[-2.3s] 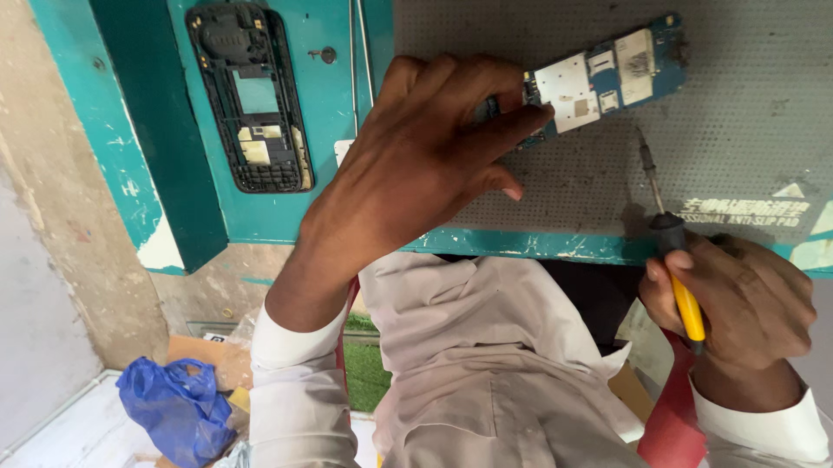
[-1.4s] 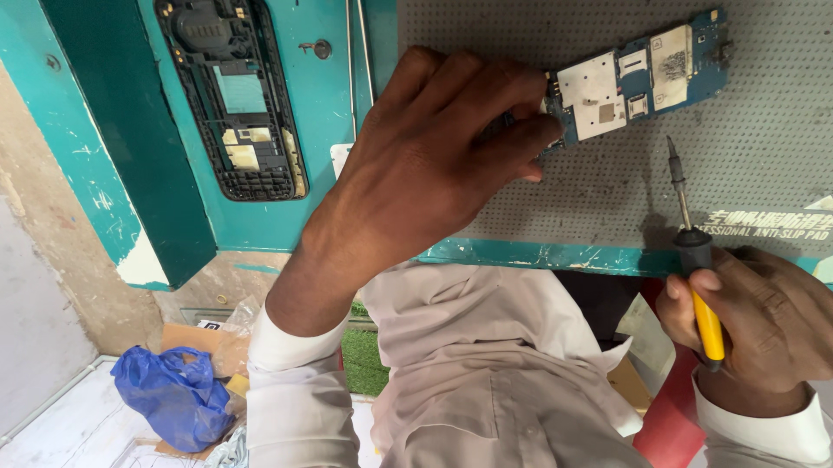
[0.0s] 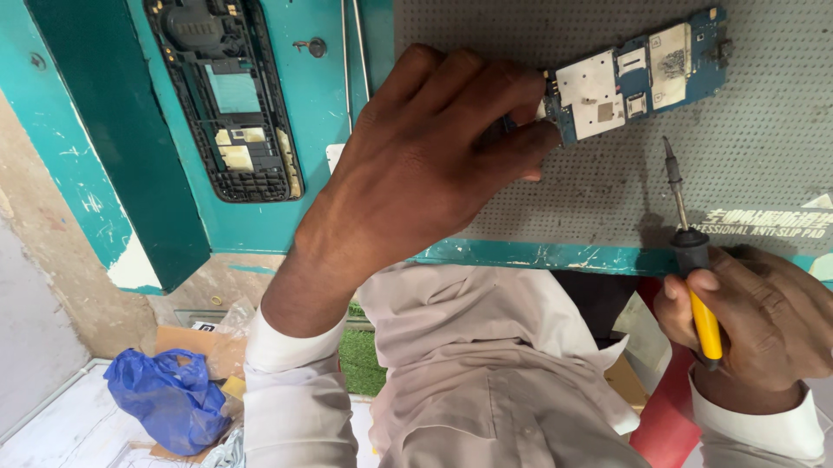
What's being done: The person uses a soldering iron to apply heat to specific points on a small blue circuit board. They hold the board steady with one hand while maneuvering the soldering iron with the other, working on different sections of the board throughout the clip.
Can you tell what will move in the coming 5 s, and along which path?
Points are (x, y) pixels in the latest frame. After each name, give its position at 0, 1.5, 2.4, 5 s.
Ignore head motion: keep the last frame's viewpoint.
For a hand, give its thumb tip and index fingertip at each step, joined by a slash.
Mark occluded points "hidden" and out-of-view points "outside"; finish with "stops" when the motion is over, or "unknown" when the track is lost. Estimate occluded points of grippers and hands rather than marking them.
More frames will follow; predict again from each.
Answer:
small blue circuit board: (612, 87) (623, 101) stops
left hand: (522, 179)/(536, 145) (507, 199)/(501, 86) (521, 203)/(501, 116) unknown

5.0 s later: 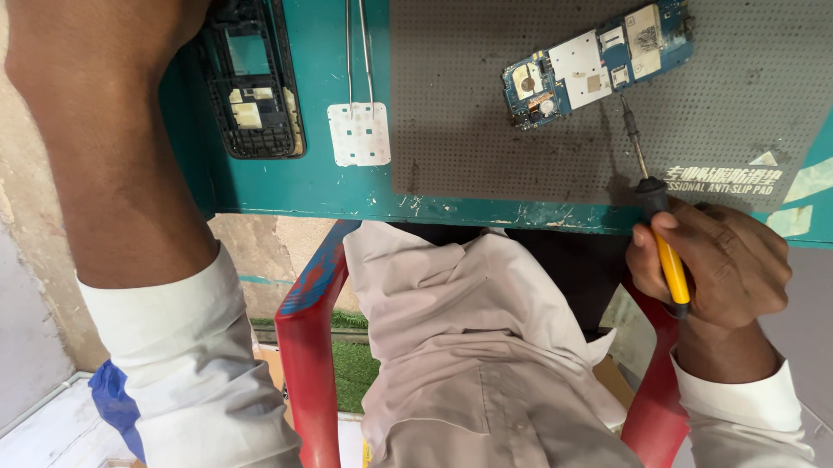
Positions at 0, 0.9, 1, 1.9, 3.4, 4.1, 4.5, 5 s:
soldering iron with yellow and black handle: (653, 200) (648, 195) (647, 193) (656, 215) (611, 210) stops
right hand: (641, 219)/(668, 219) (637, 215)/(662, 215) (635, 214)/(662, 214) (639, 240)/(666, 230) (611, 229)/(632, 221) stops

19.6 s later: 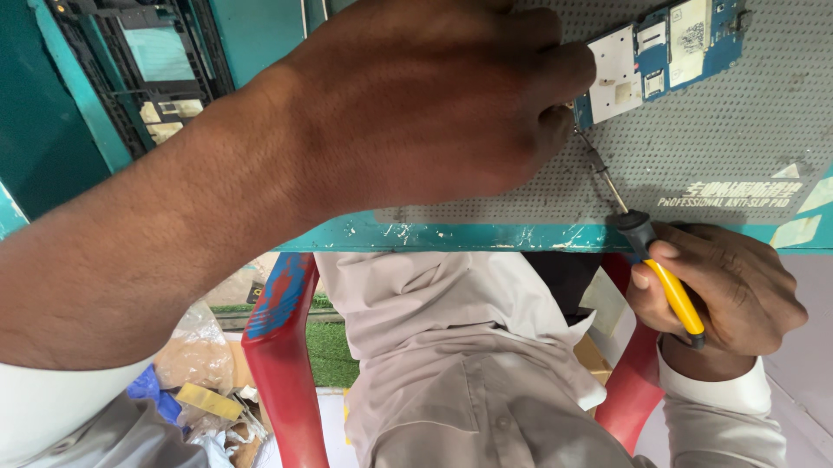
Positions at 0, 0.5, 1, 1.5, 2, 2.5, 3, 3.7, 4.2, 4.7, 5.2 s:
soldering iron with yellow and black handle: (635, 230) (639, 232) (635, 229) (635, 229) (635, 228) (633, 228) (632, 228) (634, 230) (635, 228) (662, 233) (740, 242)
small blue circuit board: (630, 65) (628, 67) (627, 67) (625, 66) (625, 66) (624, 67) (624, 67) (628, 68) (627, 65) (624, 66) (631, 103)
left hand: (484, 106)/(492, 103) (488, 110)/(493, 107) (491, 108)/(495, 104) (493, 108)/(494, 104) (491, 108)/(496, 105) (490, 109)/(494, 106) (485, 110)/(494, 104) (492, 113)/(497, 105) (484, 108)/(493, 102) (487, 114)/(495, 111) (515, 200)/(542, 95)
right hand: (638, 254)/(665, 244) (640, 257)/(669, 247) (634, 253)/(663, 243) (633, 253)/(664, 244) (634, 253)/(664, 244) (633, 252)/(660, 243) (632, 250)/(662, 243) (635, 252)/(663, 244) (634, 253)/(664, 241) (660, 255)/(693, 237) (743, 295)/(777, 254)

